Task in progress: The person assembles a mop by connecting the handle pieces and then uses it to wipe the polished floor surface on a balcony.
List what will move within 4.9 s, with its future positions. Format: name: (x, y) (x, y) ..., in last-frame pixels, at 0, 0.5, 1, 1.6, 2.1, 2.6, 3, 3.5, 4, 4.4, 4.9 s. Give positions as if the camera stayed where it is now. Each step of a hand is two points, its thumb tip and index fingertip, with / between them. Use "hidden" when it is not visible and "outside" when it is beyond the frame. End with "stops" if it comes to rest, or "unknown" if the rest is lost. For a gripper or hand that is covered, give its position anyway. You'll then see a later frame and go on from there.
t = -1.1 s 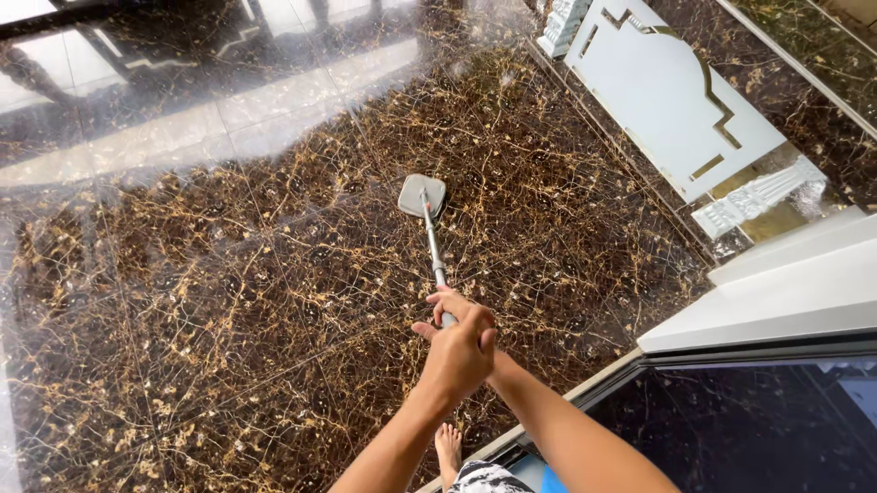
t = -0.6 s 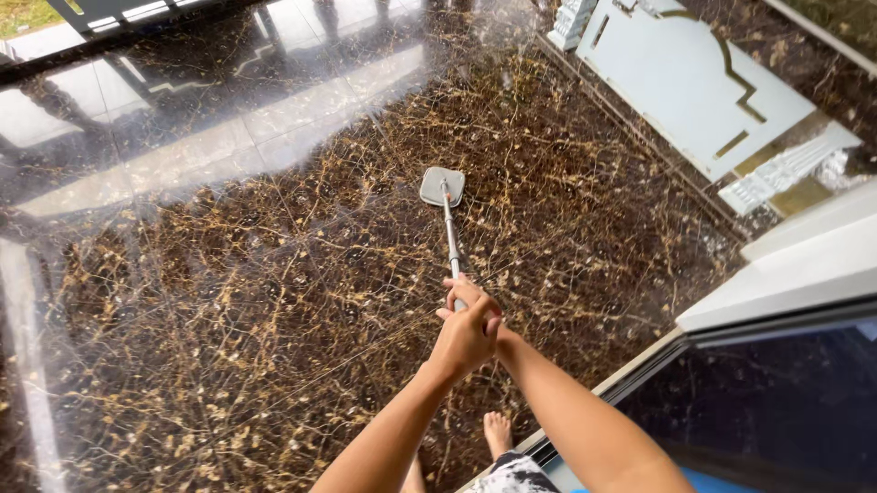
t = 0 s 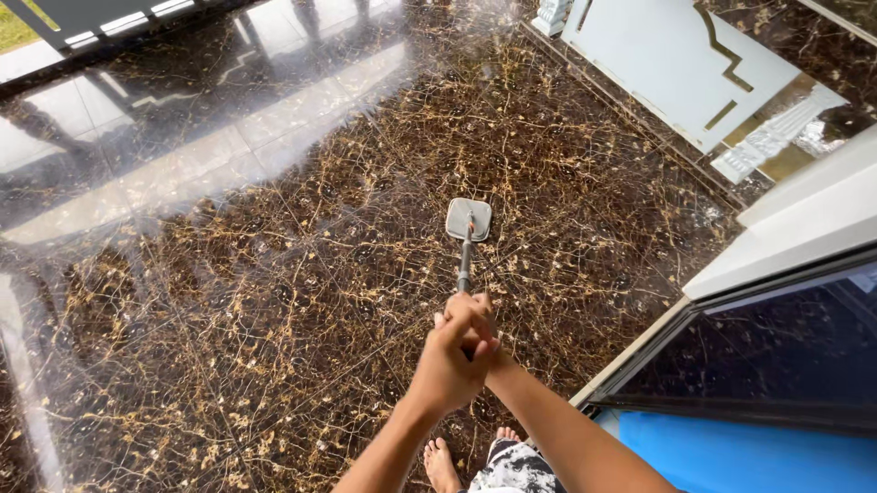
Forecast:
grey flat mop with long handle: (466, 255) (480, 188) (480, 173) (421, 248) (437, 259) (524, 186) (527, 190) (455, 254) (461, 258) (534, 215) (534, 220)
left hand: (487, 344)/(484, 340) (502, 267)/(503, 263) (500, 252)/(502, 249) (414, 330)/(419, 319) (413, 348)/(410, 336) (507, 258)/(510, 254) (504, 274)/(510, 274) (418, 338)/(425, 331) (413, 340)/(415, 328) (491, 284)/(493, 280) (488, 298)/(502, 300)
right hand: (435, 314)/(447, 324) (461, 254)/(471, 257) (462, 252)/(473, 253) (391, 295)/(401, 309) (401, 301)/(409, 316) (488, 240)/(494, 249) (480, 255)/(493, 261) (402, 297)/(413, 307) (412, 296)/(417, 301) (483, 262)/(482, 264) (490, 275)/(487, 270)

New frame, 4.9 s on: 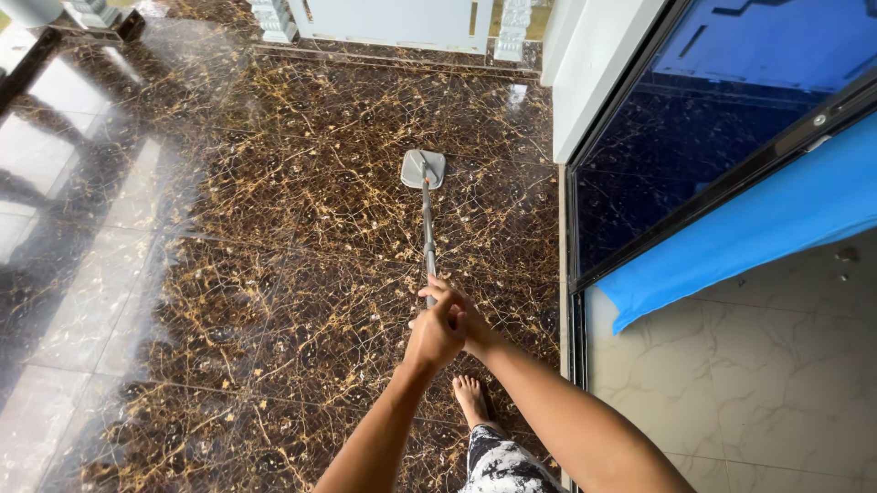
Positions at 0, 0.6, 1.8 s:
grey flat mop with long handle: (428, 222) (394, 333) (393, 320)
left hand: (451, 318)/(462, 309) (441, 427)/(447, 416) (436, 428)/(446, 416)
right hand: (430, 294)/(424, 291) (369, 423)/(388, 405) (374, 401)/(399, 404)

